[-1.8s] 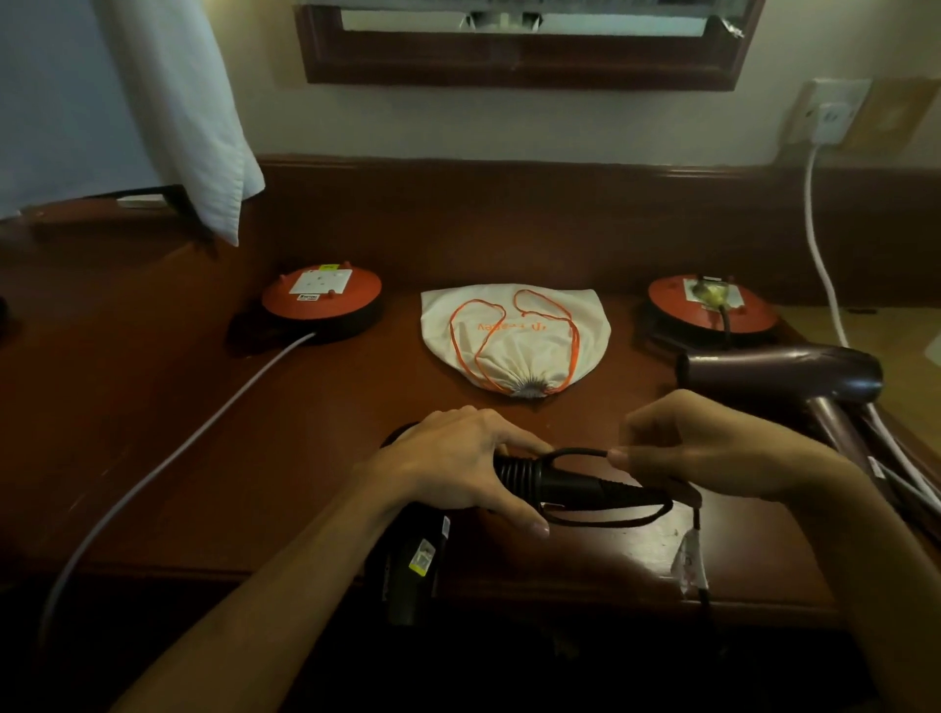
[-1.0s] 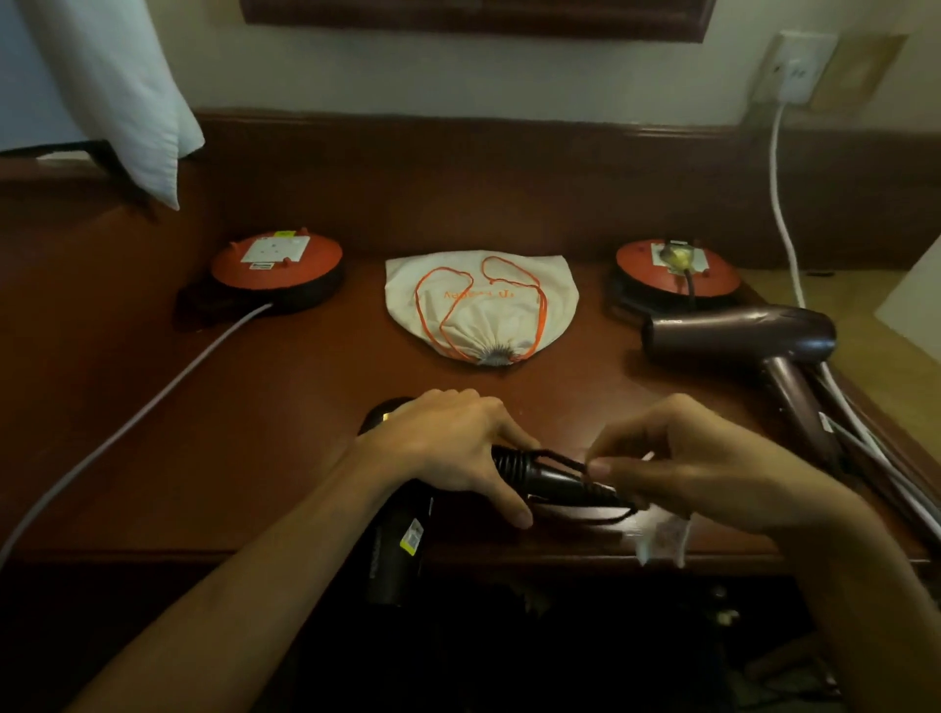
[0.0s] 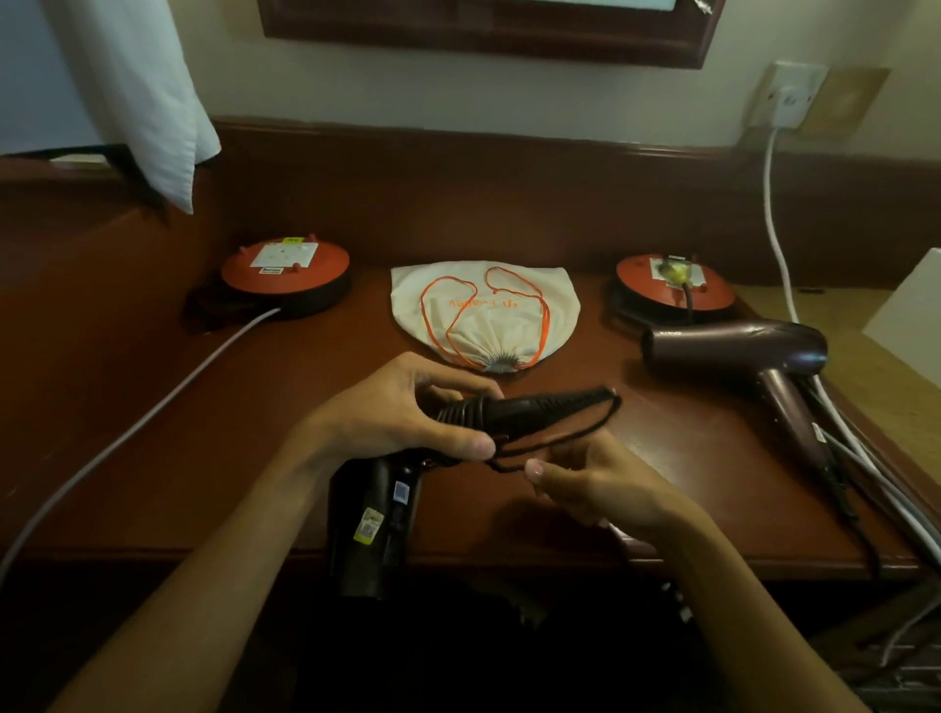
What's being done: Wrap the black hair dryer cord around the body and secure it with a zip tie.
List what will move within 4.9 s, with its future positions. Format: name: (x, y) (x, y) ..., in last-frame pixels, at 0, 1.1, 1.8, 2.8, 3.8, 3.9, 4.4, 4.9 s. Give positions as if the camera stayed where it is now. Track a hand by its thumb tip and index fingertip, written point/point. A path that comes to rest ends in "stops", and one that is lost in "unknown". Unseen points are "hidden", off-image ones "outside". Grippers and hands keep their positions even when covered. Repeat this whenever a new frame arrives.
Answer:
black hair dryer: (394, 470) (396, 461) (387, 452) (413, 459) (439, 423) (440, 424) (432, 424) (450, 420)
left hand: (488, 451)/(501, 417) (511, 413)/(505, 394) (482, 402)/(490, 371) (536, 425)/(514, 393) (534, 385)/(506, 363) (536, 391)/(507, 366) (529, 402)/(493, 371) (541, 383)/(514, 365)
right hand: (525, 470)/(543, 496) (525, 441)/(529, 436) (524, 458)/(536, 483) (541, 397)/(537, 411) (557, 385)/(556, 358) (554, 386)/(548, 359) (550, 398)/(545, 378) (578, 389)/(568, 361)

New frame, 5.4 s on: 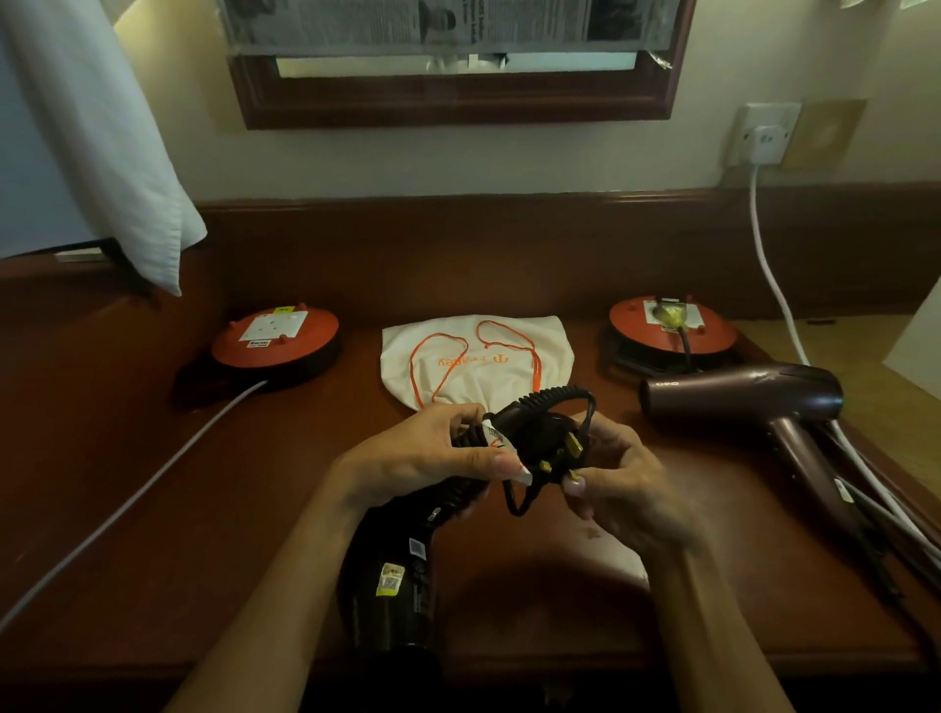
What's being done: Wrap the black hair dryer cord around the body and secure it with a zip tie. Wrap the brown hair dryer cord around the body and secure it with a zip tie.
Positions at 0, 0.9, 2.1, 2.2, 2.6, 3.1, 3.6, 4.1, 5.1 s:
black hair dryer: (415, 517) (399, 516) (328, 415) (317, 405) (312, 397) (293, 408) stops
left hand: (517, 464)/(502, 446) (523, 505)/(480, 467) (283, 406)/(274, 374) (274, 399)/(270, 363) (271, 387)/(273, 352) (391, 396)/(405, 371) (490, 423)/(488, 394) (538, 410)/(523, 395) (682, 336)/(656, 312)
right hand: (555, 485)/(541, 446) (522, 489)/(521, 448) (292, 455)/(316, 401) (272, 443)/(303, 395) (268, 424)/(300, 385) (459, 404)/(457, 395) (533, 434)/(521, 418) (621, 388)/(604, 387) (691, 313)/(685, 308)

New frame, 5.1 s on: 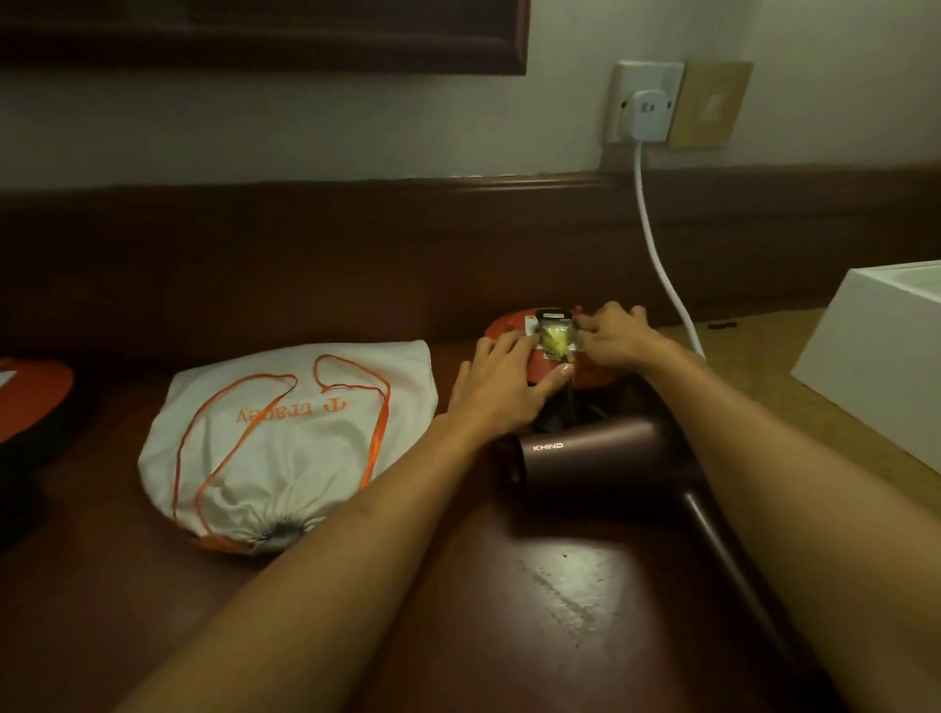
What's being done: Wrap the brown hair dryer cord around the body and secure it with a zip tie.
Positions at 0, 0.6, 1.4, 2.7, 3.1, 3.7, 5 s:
brown hair dryer: (662, 463) (662, 463) (662, 463) (659, 470) (463, 655) (252, 631) (258, 622)
left hand: (568, 366)/(537, 333) (563, 407)/(528, 331) (558, 416)/(529, 332) (537, 521)/(530, 461) outside/(577, 592) (306, 610)/(309, 539) (281, 601)/(284, 464)
right hand: (579, 331)/(574, 323) (536, 322)/(571, 324) (542, 293)/(566, 308) (724, 603)/(724, 503) outside/(580, 649) (527, 619)/(519, 576) outside

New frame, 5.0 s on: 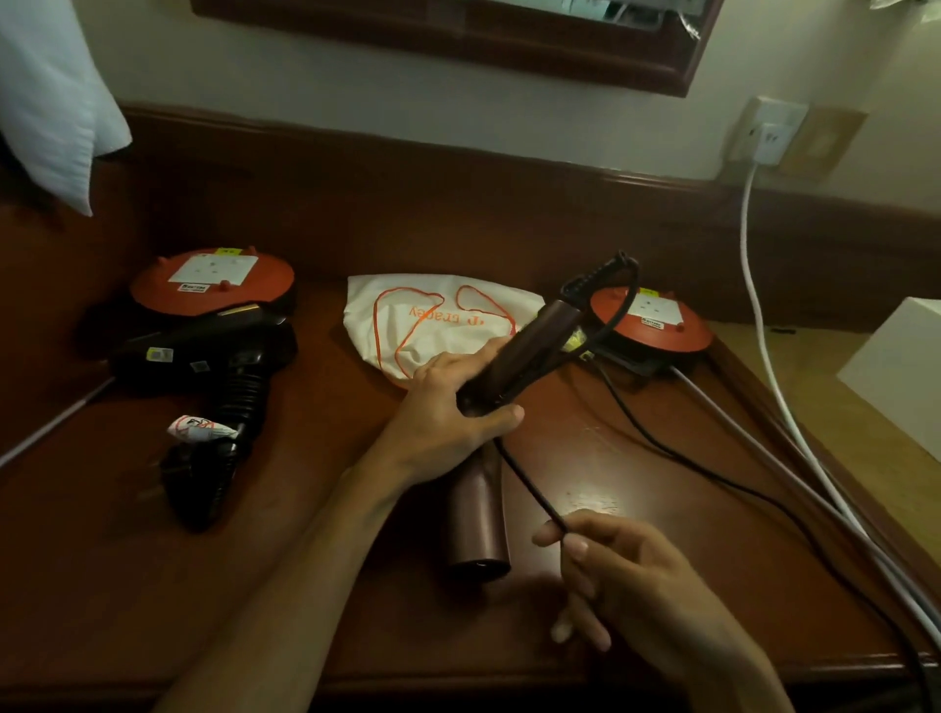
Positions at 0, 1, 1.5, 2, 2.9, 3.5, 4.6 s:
brown hair dryer: (482, 429) (482, 429) (505, 492) (496, 503) (484, 484) (477, 514) (485, 515)
left hand: (521, 408)/(515, 337) (508, 417)/(487, 392) (562, 520)/(549, 471) (559, 515)/(595, 433) (538, 493)/(548, 427) (536, 548)/(548, 485) (544, 527)/(561, 454)
right hand: (554, 546)/(527, 540) (646, 561)/(643, 593) (611, 392)/(648, 407) (622, 496)/(602, 534) (573, 590)/(599, 629) (566, 469)/(611, 457) (700, 601)/(630, 586)

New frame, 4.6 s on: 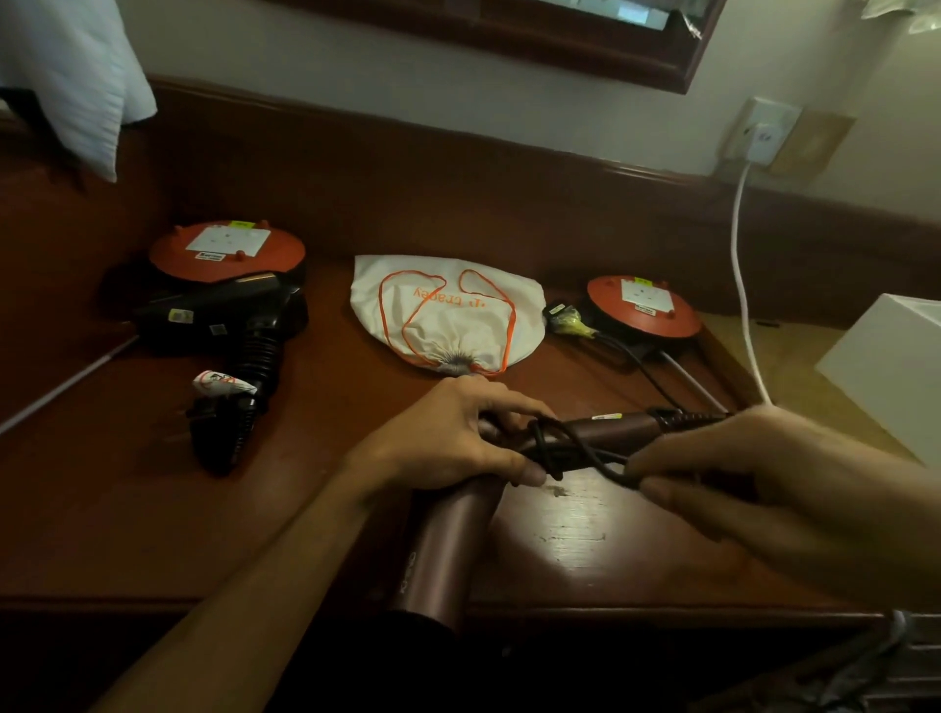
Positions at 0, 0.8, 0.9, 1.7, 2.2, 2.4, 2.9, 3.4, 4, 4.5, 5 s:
brown hair dryer: (485, 470) (483, 488) (481, 494) (485, 497) (477, 481) (473, 484) (468, 507) (462, 518) (478, 513) (464, 488) (448, 472)
left hand: (539, 475)/(556, 414) (552, 490)/(566, 432) (558, 499)/(571, 408) (572, 485)/(586, 423) (540, 463)/(563, 413) (539, 467)/(562, 416) (540, 513)/(566, 452) (535, 526)/(553, 441) (545, 516)/(569, 447) (528, 474)/(561, 421) (499, 463)/(532, 403)

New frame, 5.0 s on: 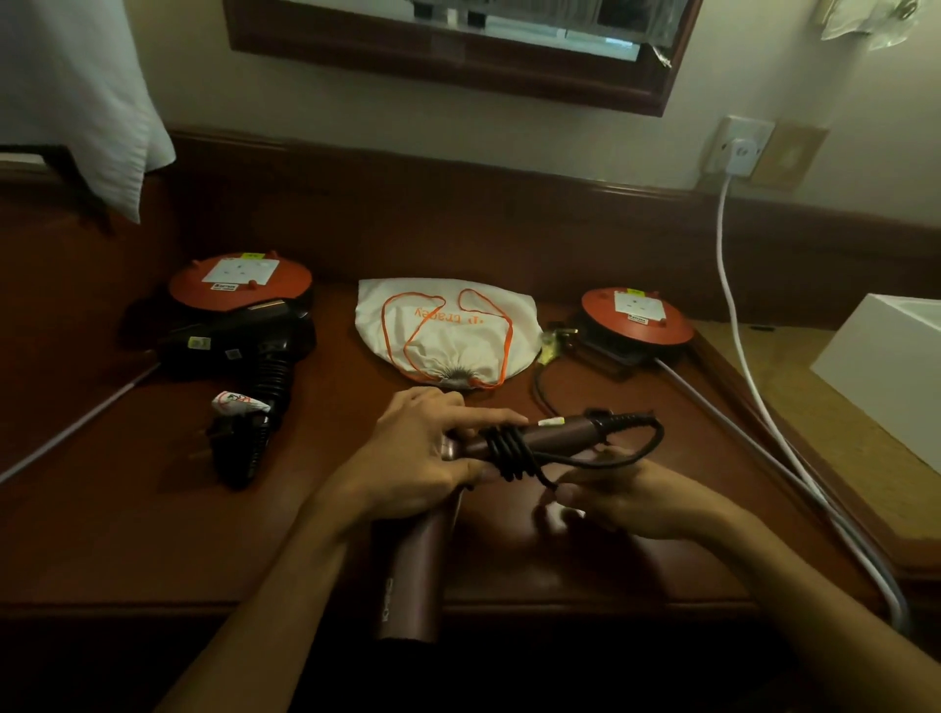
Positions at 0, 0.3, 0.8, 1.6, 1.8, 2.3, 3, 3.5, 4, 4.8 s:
brown hair dryer: (448, 478) (438, 482) (452, 511) (452, 474) (446, 471) (439, 478) (406, 489) (414, 500) (395, 477) (395, 486)
left hand: (496, 467)/(524, 410) (516, 481)/(526, 414) (555, 516)/(526, 459) (542, 445)/(523, 402) (529, 429)/(521, 392) (530, 442)/(518, 417) (501, 506)/(507, 450) (529, 487)/(525, 433) (498, 451)/(497, 408) (495, 462)/(493, 412)
right hand: (559, 494)/(552, 501) (556, 464)/(581, 473) (543, 449)/(537, 455) (590, 392)/(594, 404) (582, 437)/(538, 411) (575, 519)/(541, 501) (541, 460)/(551, 464) (520, 442)/(493, 437) (548, 477)/(496, 437) (547, 519)/(540, 537)

